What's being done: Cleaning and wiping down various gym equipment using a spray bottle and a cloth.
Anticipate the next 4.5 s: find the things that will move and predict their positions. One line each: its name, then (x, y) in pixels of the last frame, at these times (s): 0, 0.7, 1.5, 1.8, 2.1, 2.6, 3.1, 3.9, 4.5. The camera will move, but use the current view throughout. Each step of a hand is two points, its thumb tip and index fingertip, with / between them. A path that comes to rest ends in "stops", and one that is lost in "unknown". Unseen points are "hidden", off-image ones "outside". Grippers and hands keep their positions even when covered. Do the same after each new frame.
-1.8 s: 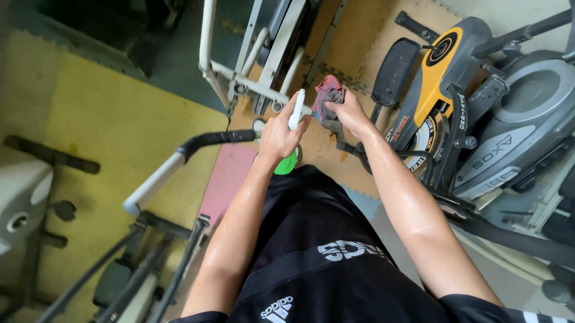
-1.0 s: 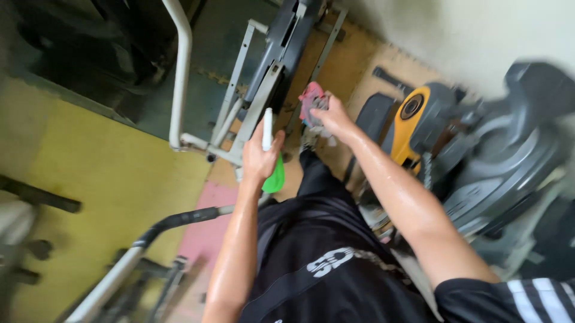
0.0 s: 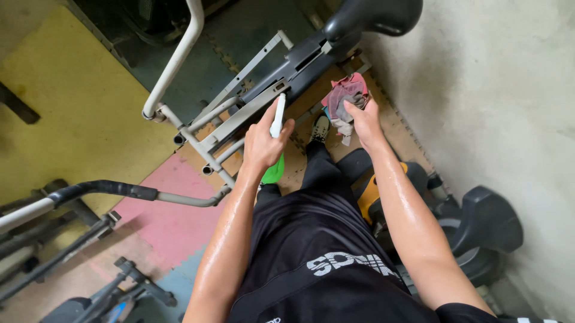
green spray bottle with white nozzle: (275, 151) (332, 143) (380, 125) (397, 119) (397, 119) (410, 133) (387, 150) (280, 207) (223, 191)
pink and gray cleaning cloth: (344, 101) (401, 91) (448, 90) (449, 96) (449, 99) (459, 118) (438, 115) (319, 119) (257, 113)
left hand: (291, 122)/(278, 97) (345, 120)/(330, 91) (390, 100)/(374, 82) (404, 92)/(372, 77) (407, 88)/(390, 96) (425, 101)/(406, 97) (399, 122)/(377, 103) (273, 181)/(245, 168) (212, 168)/(182, 158)
right hand: (346, 101)/(346, 89) (403, 89)/(398, 76) (465, 67)/(446, 72) (458, 74)/(444, 79) (454, 79)/(441, 88) (464, 97)/(451, 104) (445, 102)/(443, 101) (319, 118)/(313, 113) (256, 106)/(255, 110)

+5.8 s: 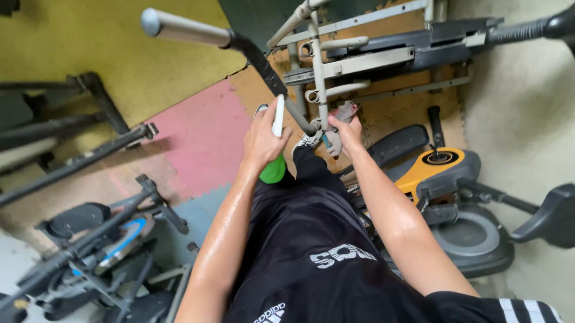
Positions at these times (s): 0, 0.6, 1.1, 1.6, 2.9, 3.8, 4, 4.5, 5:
green spray bottle with white nozzle: (274, 154) (256, 130) (263, 129) (296, 166) (261, 150) (365, 201) (374, 206) (381, 178) (360, 129)
pink and gray cleaning cloth: (341, 121) (314, 94) (319, 100) (338, 129) (332, 148) (412, 229) (410, 246) (397, 225) (372, 168)
gray and black exercise machine handlebar: (241, 43) (241, 43) (241, 43) (241, 43) (326, 144) (431, 237) (428, 253) (419, 240) (385, 223)
left hand: (289, 130)/(277, 95) (278, 112)/(282, 76) (282, 107)/(283, 91) (323, 156)/(334, 128) (288, 158)/(310, 142) (376, 212)/(406, 200) (384, 217)/(409, 207) (390, 188)/(408, 182) (365, 139)/(377, 140)
right hand: (331, 116)/(339, 110) (305, 96)/(315, 88) (314, 104)/(317, 97) (333, 137)/(337, 130) (324, 156)/(341, 146) (405, 225)/(418, 231) (411, 240)/(421, 248) (393, 215)/(402, 228) (364, 170)/(376, 172)

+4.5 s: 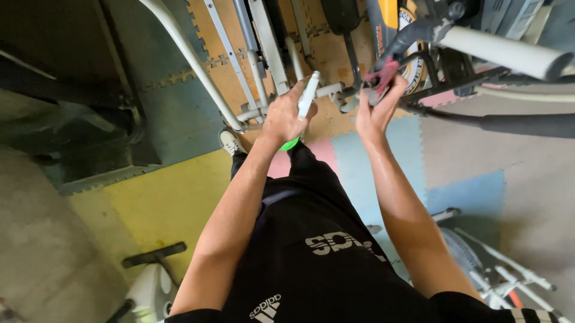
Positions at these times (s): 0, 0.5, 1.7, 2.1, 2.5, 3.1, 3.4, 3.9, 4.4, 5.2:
green spray bottle with white nozzle: (297, 121) (228, 120) (213, 136) (218, 143) (199, 133) (217, 121) (225, 128) (237, 133) (228, 139) (213, 144)
pink and gray cleaning cloth: (383, 79) (319, 74) (274, 97) (275, 88) (270, 79) (277, 82) (286, 132) (296, 148) (288, 139) (246, 143)
gray and black exercise machine handlebar: (422, 31) (405, 53) (405, 53) (405, 53) (405, 53) (405, 53) (405, 53) (405, 53) (405, 53) hidden
left hand: (311, 110)/(309, 75) (255, 130)/(260, 108) (241, 142)/(239, 121) (246, 153)/(244, 134) (238, 153)/(239, 134) (256, 137)/(253, 122) (268, 135)/(268, 122) (275, 130)/(273, 118) (265, 140)/(258, 126) (247, 150)/(240, 145)
right hand: (365, 85)/(388, 72) (321, 85)/(325, 69) (286, 122)/(264, 98) (264, 110)/(264, 85) (273, 92)/(265, 71) (284, 96)/(269, 78) (293, 141)/(283, 124) (300, 153)/(291, 139) (287, 144)/(286, 135) (242, 145)/(245, 149)

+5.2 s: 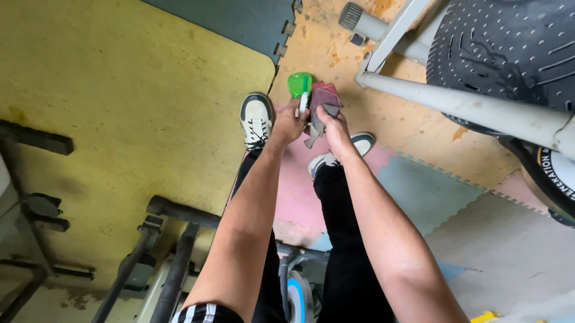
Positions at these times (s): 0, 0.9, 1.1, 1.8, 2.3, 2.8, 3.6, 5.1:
green spray bottle with white nozzle: (300, 90) (337, 77) stops
pink and gray cleaning cloth: (323, 106) hidden hidden hidden hidden (468, 67) (529, 61) (492, 53)
black textured twister disc: (508, 58) (508, 58) (512, 66) (528, 90) (537, 105) (539, 88) (535, 81) (547, 77)
left hand: (310, 110)/(302, 92) (429, 106)/(431, 101) (484, 108)/(482, 103) (543, 93)/(554, 85) (501, 83)/(491, 74) (490, 66)/(480, 50) (537, 79)/(532, 56) (534, 38)/(537, 27)
right hand: (320, 107)/(314, 111) (506, 124)/(514, 111) (510, 113)/(507, 99) (523, 115)/(524, 97) (546, 88)/(546, 77) (534, 96)/(533, 82) (552, 93)/(551, 77) (553, 78)/(550, 60)

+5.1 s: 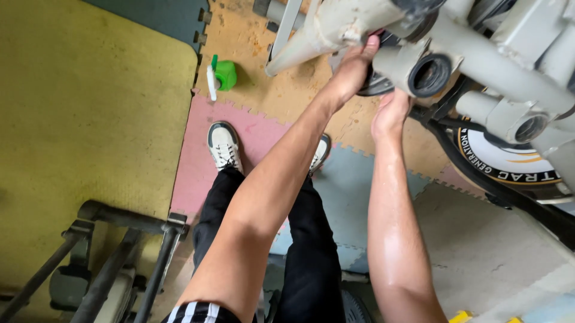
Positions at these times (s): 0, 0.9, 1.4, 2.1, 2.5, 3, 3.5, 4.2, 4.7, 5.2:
pink and gray cleaning cloth: (350, 52) (375, 22) outside (383, 4) (378, 12) outside outside outside (320, 66) (391, 2)
black textured twister disc: (373, 67) (368, 76) (388, 6) (378, 9) (385, 1) (381, 16) hidden hidden (380, 17) hidden
left hand: (375, 36)/(385, 28) (396, 41)/(396, 21) (397, 52)/(393, 15) (389, 62)/(389, 57) (370, 51)/(366, 34) (397, 37)/(399, 35) (381, 46)/(376, 35) outside (326, 63)/(323, 63) (395, 26)/(395, 25)
right hand: (404, 74)/(403, 59) (398, 82)/(398, 63) (378, 85)/(375, 76) (362, 92)/(361, 82) (423, 66)/(409, 50) (381, 86)/(377, 79) (372, 94)/(372, 83) (378, 93)/(371, 79) (368, 106)/(367, 102) (409, 78)/(410, 61)

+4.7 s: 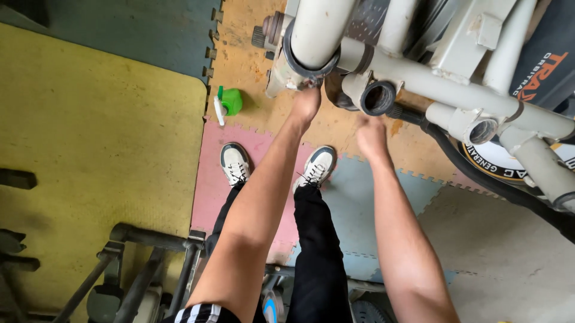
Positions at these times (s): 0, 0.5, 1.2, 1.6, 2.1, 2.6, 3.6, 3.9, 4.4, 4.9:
pink and gray cleaning cloth: (311, 83) (363, 22) (347, 26) (332, 80) (359, 20) (361, 20) (334, 73) (307, 111) (258, 130) (267, 141)
black textured twister disc: (364, 31) hidden hidden (361, 27) (368, 29) (376, 31) (360, 22) (346, 56) stops
left hand: (316, 80)/(315, 80) (368, 45)/(371, 41) (375, 34)/(376, 9) (340, 85)/(344, 69) (371, 33)/(371, 17) (364, 46)/(359, 26) (352, 97)/(357, 78) (304, 111)/(313, 105) (231, 116)/(229, 110) (221, 110)/(215, 103)
right hand: (361, 117)/(361, 113) (394, 89)/(395, 71) (381, 98)/(379, 82) (373, 95)/(370, 84) (391, 88)/(393, 67) (381, 96)/(378, 81) (376, 88)/(371, 74) (379, 88)/(375, 73) (258, 134)/(262, 123) (270, 148)/(273, 138)

